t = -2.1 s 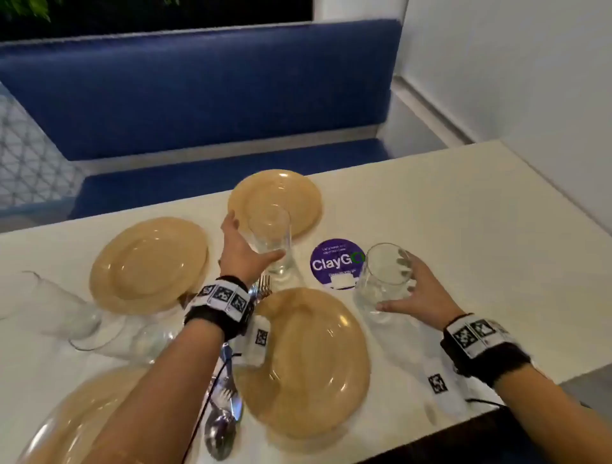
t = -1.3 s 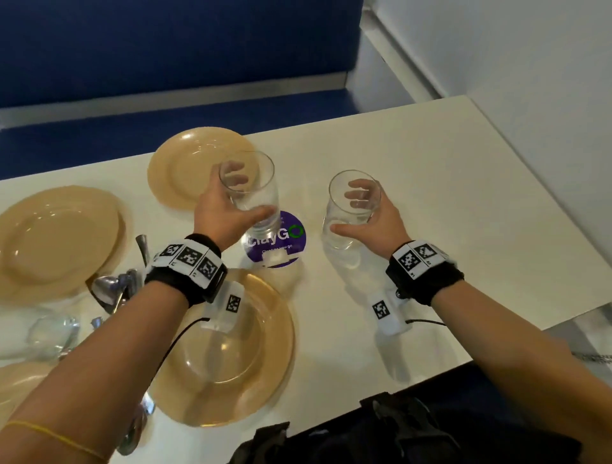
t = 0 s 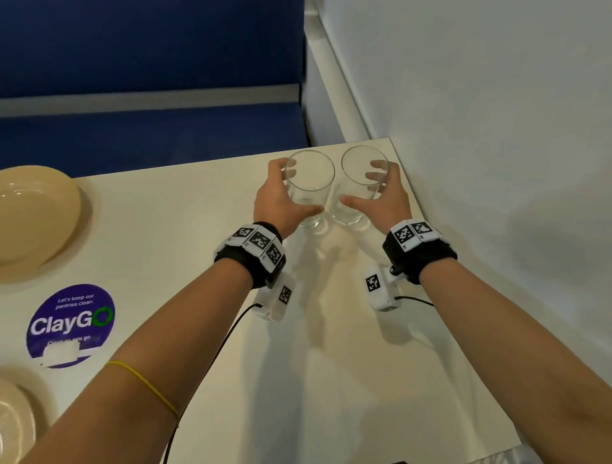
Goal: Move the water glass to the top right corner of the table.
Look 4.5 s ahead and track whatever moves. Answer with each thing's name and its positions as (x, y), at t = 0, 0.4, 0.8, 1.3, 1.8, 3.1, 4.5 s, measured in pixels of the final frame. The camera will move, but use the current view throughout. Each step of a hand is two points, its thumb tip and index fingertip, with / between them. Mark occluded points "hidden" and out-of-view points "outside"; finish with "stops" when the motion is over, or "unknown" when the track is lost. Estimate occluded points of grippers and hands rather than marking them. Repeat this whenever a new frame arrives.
clear drinking glass: outside outside outside outside outside outside (327, 237)
clear drinking glass: outside outside outside outside outside outside (384, 235)
left hand: (324, 206)/(292, 165) (328, 208)/(295, 166) (229, 224)/(200, 193) outside outside outside (343, 269)/(315, 223)
right hand: (343, 198)/(370, 167) (340, 200)/(368, 167) (269, 215)/(314, 152) outside outside outside (364, 250)/(402, 216)

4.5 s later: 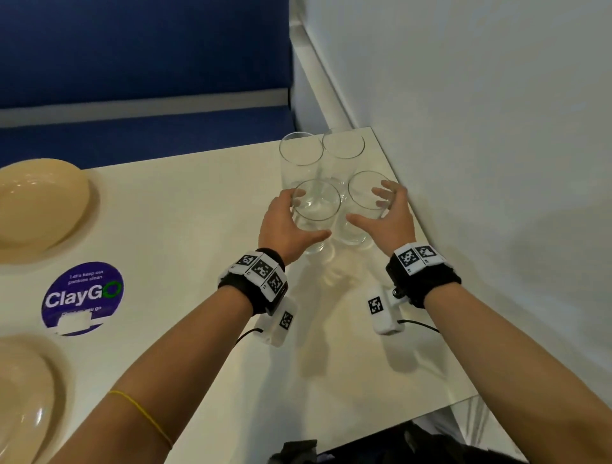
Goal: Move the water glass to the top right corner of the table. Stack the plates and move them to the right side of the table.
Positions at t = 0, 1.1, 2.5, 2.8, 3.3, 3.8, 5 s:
tan plate: (17, 402) (17, 402) outside outside outside outside outside
tan plate: (34, 205) (34, 205) (34, 205) (32, 206) outside outside outside
left hand: (330, 232)/(304, 193) (300, 229)/(266, 197) outside outside outside outside outside
right hand: (348, 216)/(381, 185) (335, 241)/(371, 223) (21, 242)/(37, 256) (38, 244)/(24, 248) outside outside outside

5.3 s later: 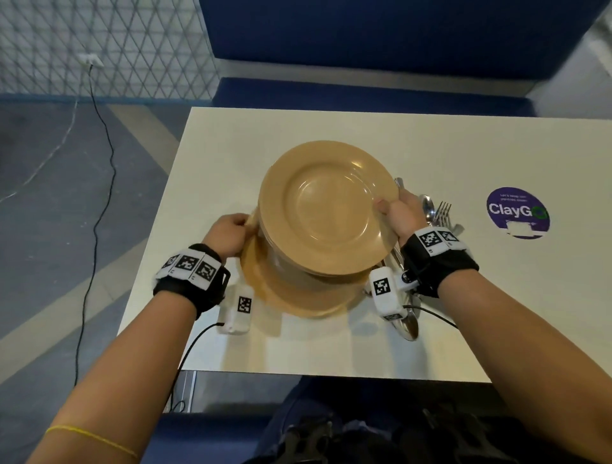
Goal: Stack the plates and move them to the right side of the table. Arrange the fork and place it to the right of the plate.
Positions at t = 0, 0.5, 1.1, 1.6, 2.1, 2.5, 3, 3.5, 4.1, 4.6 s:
tan plate: (328, 211) (396, 199) outside outside outside outside outside outside hidden hidden
tan plate: (330, 207) (376, 205) (548, 218) outside outside outside outside outside stops
tan plate: (328, 214) (372, 212) (556, 223) outside outside outside outside outside hidden hidden
tan plate: (301, 277) (393, 204) outside outside outside outside outside outside hidden hidden
metal fork: (433, 265) (433, 265) (433, 265) (433, 265) (433, 265) (433, 265) (433, 265) (433, 265) (439, 258) (445, 258)
left hand: (255, 223)/(262, 227) (321, 167)/(328, 183) (535, 196)/(527, 191) outside outside outside outside (579, 210)/(574, 201) (434, 237)/(420, 233) (426, 224)/(415, 233)
right hand: (379, 206)/(376, 194) (425, 205)/(442, 177) outside outside outside outside outside outside (456, 248)/(442, 238) (479, 251)/(473, 249)

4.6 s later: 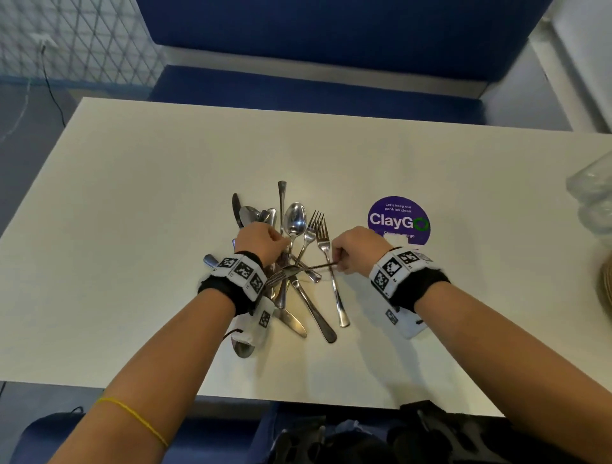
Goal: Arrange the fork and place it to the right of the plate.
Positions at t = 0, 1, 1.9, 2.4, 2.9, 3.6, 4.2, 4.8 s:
metal fork: (301, 271) (253, 209) (257, 204) (283, 203) (278, 204) (229, 180) (209, 168) (257, 188)
metal fork: (307, 239) (305, 235) (303, 196) (291, 205) (285, 205) (238, 184) (219, 172) (265, 190)
metal fork: (334, 277) (334, 277) (334, 277) (322, 261) (328, 244) (231, 180) (210, 167) (259, 188)
metal fork: (282, 215) (282, 215) (282, 215) (282, 215) (282, 215) (282, 215) (253, 176) (304, 179)
left hand: (289, 234)/(280, 242) (264, 220)/(271, 225) (263, 216)/(276, 225) (281, 214)/(299, 227) (282, 223)/(290, 237) (237, 195)/(243, 212) (223, 178)/(233, 197) (271, 215)/(269, 220)
right hand: (339, 265)/(334, 262) (296, 254)/(309, 257) (298, 203)/(302, 198) (317, 239)/(329, 241) (326, 243)/(330, 242) (278, 201)/(290, 205) (269, 185)/(267, 183) (274, 208)/(273, 210)

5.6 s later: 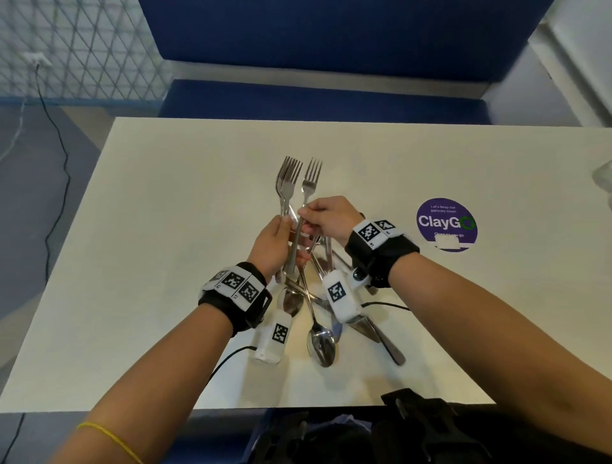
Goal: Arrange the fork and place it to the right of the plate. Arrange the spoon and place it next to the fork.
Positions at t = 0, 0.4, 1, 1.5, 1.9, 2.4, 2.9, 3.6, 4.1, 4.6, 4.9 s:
metal fork: (285, 196) (279, 201) (343, 200) (493, 198) (567, 202) (596, 227) outside (601, 220) stops
metal fork: (286, 196) (280, 201) (343, 200) (493, 198) (567, 202) (596, 227) outside (601, 220) stops
metal fork: (287, 196) (279, 202) (344, 200) (501, 198) (574, 202) (599, 226) outside (601, 220) stops
metal fork: (305, 201) (287, 201) (343, 200) (496, 198) (569, 202) (596, 227) outside (601, 220) stops
metal spoon: (354, 249) (354, 249) (354, 249) (354, 249) (354, 249) (354, 249) (354, 249) (354, 249) (358, 252) (337, 221) (288, 225)
left hand: (287, 213)/(298, 230) (277, 215)/(290, 235) (335, 211)/(348, 229) (490, 221)/(497, 231) (565, 231)/(573, 240) (579, 237)/(573, 238) (608, 238)/outside (422, 227)/(414, 219) (359, 269)/(357, 272) (344, 235)/(347, 234) (293, 236)/(297, 233)
right hand: (300, 211)/(298, 218) (283, 216)/(284, 222) (336, 200)/(338, 212) (489, 190)/(483, 199) (556, 208)/(549, 213) (602, 239)/(599, 239) outside/(608, 241) (469, 211)/(461, 209) (355, 256)/(362, 261) (339, 224)/(336, 224) (343, 256)/(341, 254)

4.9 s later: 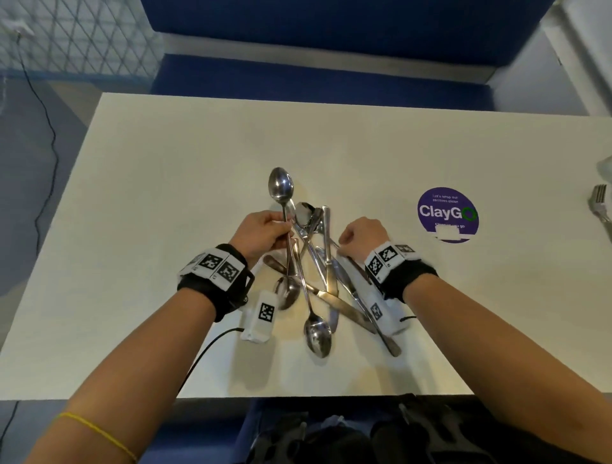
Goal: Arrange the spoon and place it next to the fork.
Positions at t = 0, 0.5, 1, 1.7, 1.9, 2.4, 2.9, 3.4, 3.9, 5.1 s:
metal spoon: (285, 212) (291, 212) (292, 207) (268, 213) (268, 220) (234, 201) (257, 181) (253, 184) (256, 178) (257, 195)
metal spoon: (327, 237) (349, 237) (369, 192) (270, 211) (270, 217) (236, 199) (259, 181) (254, 183) (258, 178) (259, 194)
metal spoon: (311, 311) (311, 311) (311, 311) (302, 306) (306, 316) (291, 184) (264, 188) (258, 185) (255, 176) (256, 192)
metal table knife: (293, 219) (293, 219) (293, 219) (293, 219) (293, 219) (293, 219) (293, 219) (293, 219) (293, 219) (331, 210)
left hand: (290, 224)/(295, 221) (295, 228)/(300, 222) (298, 221)/(300, 216) (269, 225)/(272, 229) (267, 233)/(275, 242) (242, 206)/(247, 218) (274, 201)/(285, 208) (257, 190)/(273, 202) (262, 183)/(276, 201) (261, 200)/(271, 212)
right hand: (342, 246)/(339, 243) (348, 242)/(358, 248) (370, 207)/(371, 200) (290, 244)/(301, 234) (292, 253)/(299, 248) (353, 181)/(345, 172) (280, 237)/(279, 231) (269, 233)/(265, 225) (268, 226)/(261, 210) (324, 231)/(335, 212)

